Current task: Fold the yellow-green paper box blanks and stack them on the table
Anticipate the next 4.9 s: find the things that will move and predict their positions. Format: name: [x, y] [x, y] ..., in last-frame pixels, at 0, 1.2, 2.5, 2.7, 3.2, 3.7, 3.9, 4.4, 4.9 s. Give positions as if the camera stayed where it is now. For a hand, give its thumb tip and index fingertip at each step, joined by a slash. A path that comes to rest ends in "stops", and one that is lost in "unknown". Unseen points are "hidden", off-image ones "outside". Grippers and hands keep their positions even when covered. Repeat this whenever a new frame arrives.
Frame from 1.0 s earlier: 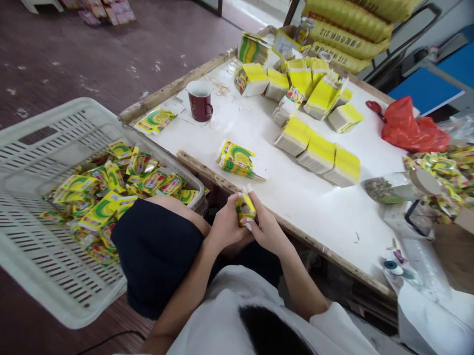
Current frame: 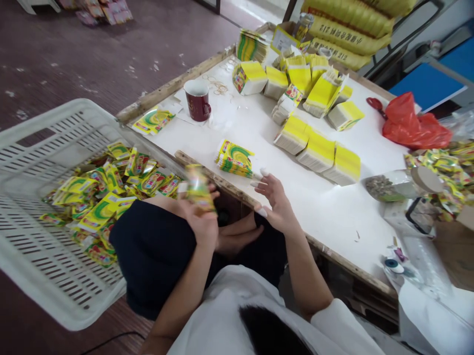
yellow-green paper box: [199, 190] [129, 173] stops
yellow-green paper box: [236, 156] [214, 204] [243, 213] [238, 214] [247, 206] [175, 192] [113, 191] stops
yellow-green paper box: hidden [235, 157] [235, 157] [235, 157] [235, 157] [235, 157] [235, 157] [237, 153] [204, 210]
right hand: [251, 205]/[260, 175] [230, 221]/[231, 212] [249, 207]/[239, 193] [244, 220]/[235, 198] [257, 217]/[249, 210] [253, 203]/[257, 180] [251, 174]/[253, 167] [246, 169]/[252, 161] [216, 232]/[222, 211]

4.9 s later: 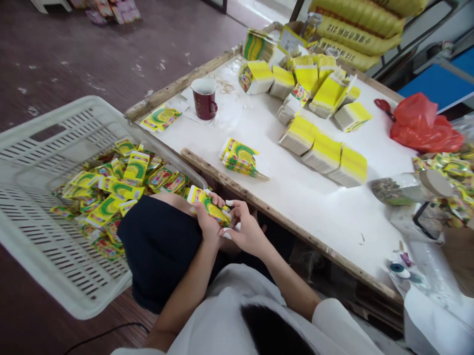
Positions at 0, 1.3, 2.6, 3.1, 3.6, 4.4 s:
yellow-green paper box: [210, 206] [243, 213] [246, 213] [244, 213] hidden hidden
left hand: [189, 203]/[214, 200] [259, 229]/[251, 201] [262, 228]/[250, 193] [261, 228]/[249, 193] [202, 193]/[202, 182] [238, 196]/[234, 192]
right hand: [220, 229]/[227, 208] [254, 212]/[247, 199] [258, 219]/[251, 205] [253, 215]/[252, 199] [261, 200]/[260, 188] [249, 169]/[259, 163]

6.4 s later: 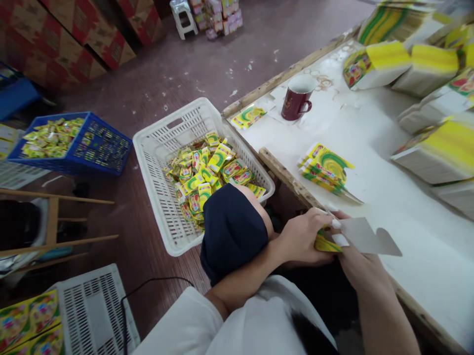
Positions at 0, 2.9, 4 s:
left hand: [342, 261]/[338, 224] [210, 197]/[208, 184] [207, 198]/[202, 179]

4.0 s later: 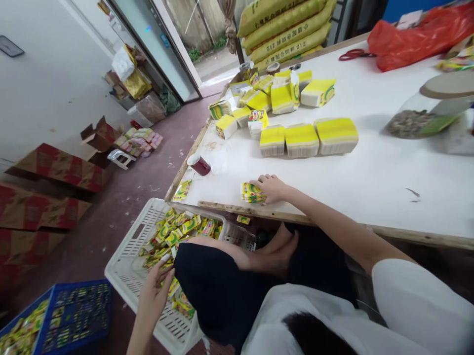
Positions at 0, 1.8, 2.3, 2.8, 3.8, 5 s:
yellow-green paper box: [253, 191] [253, 191] [265, 179] [243, 220] [240, 245] [262, 240]
right hand: [261, 204]/[249, 182] [273, 191]/[274, 185] [276, 186]/[276, 180] [259, 230]/[256, 227] [248, 281]/[253, 261] [255, 258]/[250, 229]

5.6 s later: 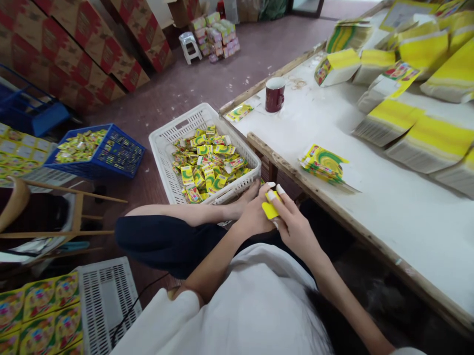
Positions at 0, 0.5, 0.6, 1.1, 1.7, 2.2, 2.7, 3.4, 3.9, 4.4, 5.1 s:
yellow-green paper box: [270, 205] [274, 203] [278, 202] [209, 163] hidden hidden hidden hidden hidden hidden hidden
yellow-green paper box: [324, 162] [324, 162] [324, 162] [324, 162] [285, 170] [256, 189] [256, 191] [252, 192] [265, 186] [275, 206] [273, 209]
left hand: [282, 218]/[286, 202] [274, 215]/[275, 192] [275, 216]/[276, 193] [232, 174]/[202, 162] [262, 187]/[263, 177] [246, 183]/[254, 183] [247, 187]/[257, 189] [251, 185]/[250, 190] [248, 185]/[237, 175] [278, 225]/[279, 196] unknown
right hand: [275, 214]/[271, 194] [286, 210]/[276, 202] [284, 209]/[276, 204] [332, 171]/[339, 167] [301, 187]/[308, 182] [266, 206]/[270, 205] [266, 204]/[276, 208] [251, 216]/[259, 199] [284, 195]/[276, 193] [281, 200]/[297, 179] [273, 212]/[270, 192]

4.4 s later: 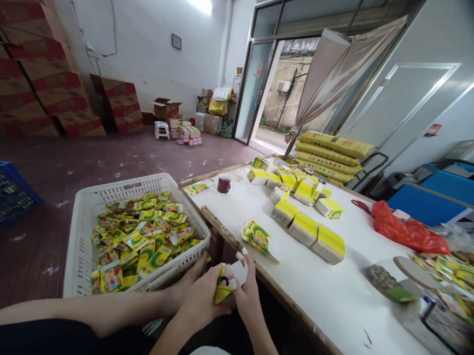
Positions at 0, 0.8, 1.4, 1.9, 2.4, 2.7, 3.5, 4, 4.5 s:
yellow-green paper box: [225, 283] [223, 285] [221, 281] [165, 233] hidden hidden hidden hidden hidden
yellow-green paper box: [256, 236] [256, 236] [256, 236] [256, 236] [263, 232] [211, 263] [229, 263] [230, 286] [221, 279]
right hand: [230, 276]/[242, 253] [224, 290]/[221, 267] [233, 294]/[222, 283] [257, 252]/[260, 243] [265, 245]/[271, 241] [224, 278]/[232, 271] [240, 271]/[233, 272] [231, 276]/[228, 260] [227, 288]/[220, 266]

